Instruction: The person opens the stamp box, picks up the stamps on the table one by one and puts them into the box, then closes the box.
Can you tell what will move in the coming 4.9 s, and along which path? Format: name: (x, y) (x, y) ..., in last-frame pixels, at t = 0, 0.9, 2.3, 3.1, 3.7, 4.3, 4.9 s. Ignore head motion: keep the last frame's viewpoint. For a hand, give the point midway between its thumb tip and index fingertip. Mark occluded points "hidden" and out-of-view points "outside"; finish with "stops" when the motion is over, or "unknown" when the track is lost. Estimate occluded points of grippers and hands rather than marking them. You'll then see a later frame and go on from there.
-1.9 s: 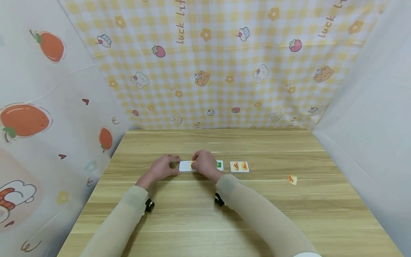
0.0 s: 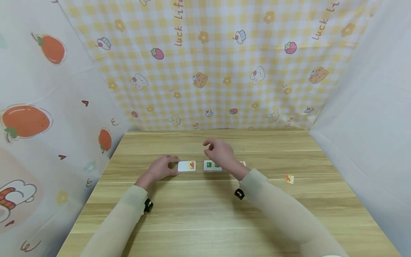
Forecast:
orange and yellow stamp: (290, 179) hidden (290, 176) (289, 176) (281, 174) (274, 171) (262, 166)
right hand: (202, 149) (260, 153) (287, 177) (285, 177) (281, 173) (274, 170) (261, 165)

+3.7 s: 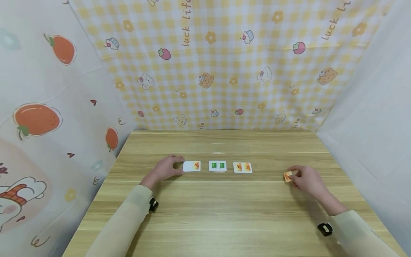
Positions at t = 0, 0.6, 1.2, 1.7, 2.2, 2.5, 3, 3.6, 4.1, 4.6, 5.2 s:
orange and yellow stamp: (288, 176) (280, 173) (268, 168) (256, 164) (242, 162) (233, 162) (213, 161) (195, 159) (190, 161) (188, 164) (187, 165)
right hand: (288, 175) (281, 171) (268, 167) (255, 164) (241, 161) (231, 160) (211, 160) (194, 157) (189, 160) stops

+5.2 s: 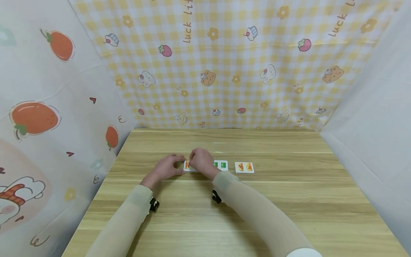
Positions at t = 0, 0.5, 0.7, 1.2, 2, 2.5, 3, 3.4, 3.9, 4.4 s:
left hand: (183, 166) (183, 166) (183, 166) (185, 162) (224, 162) (233, 165) stops
right hand: (187, 162) (188, 159) (191, 155) (206, 142) (237, 142) (245, 146) (245, 150) stops

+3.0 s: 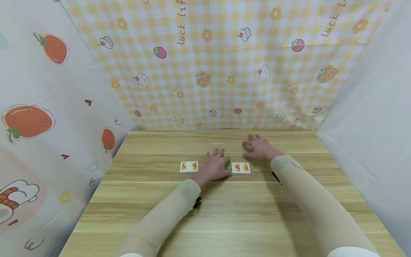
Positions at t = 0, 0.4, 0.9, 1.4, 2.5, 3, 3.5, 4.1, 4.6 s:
clear plastic box lid: (240, 150) (239, 151) (239, 152) (240, 150) (241, 163) (240, 166) stops
right hand: (241, 150) (241, 152) (242, 154) (244, 151) (242, 166) (244, 170) stops

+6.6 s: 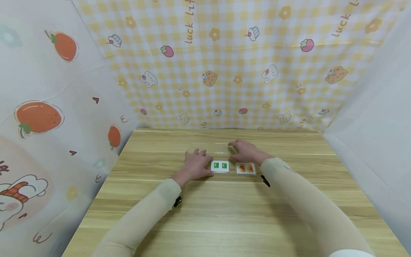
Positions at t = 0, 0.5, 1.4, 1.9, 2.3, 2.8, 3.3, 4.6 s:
clear plastic box lid: (221, 148) (222, 148) (221, 148) (221, 149) (222, 150) (220, 160) (220, 165) (220, 166)
right hand: (227, 152) (225, 148) (225, 152) (225, 150) (225, 150) (224, 162) (223, 167) (223, 169)

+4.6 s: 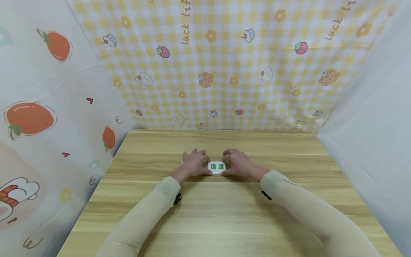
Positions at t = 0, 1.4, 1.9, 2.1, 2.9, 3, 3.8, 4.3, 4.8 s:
clear plastic box lid: hidden hidden hidden hidden (194, 149) (194, 149) (195, 150) (196, 151) (191, 157)
left hand: (209, 168) (209, 167) (202, 156) (196, 152) (193, 150) (193, 151) (193, 150) (191, 150) (186, 156)

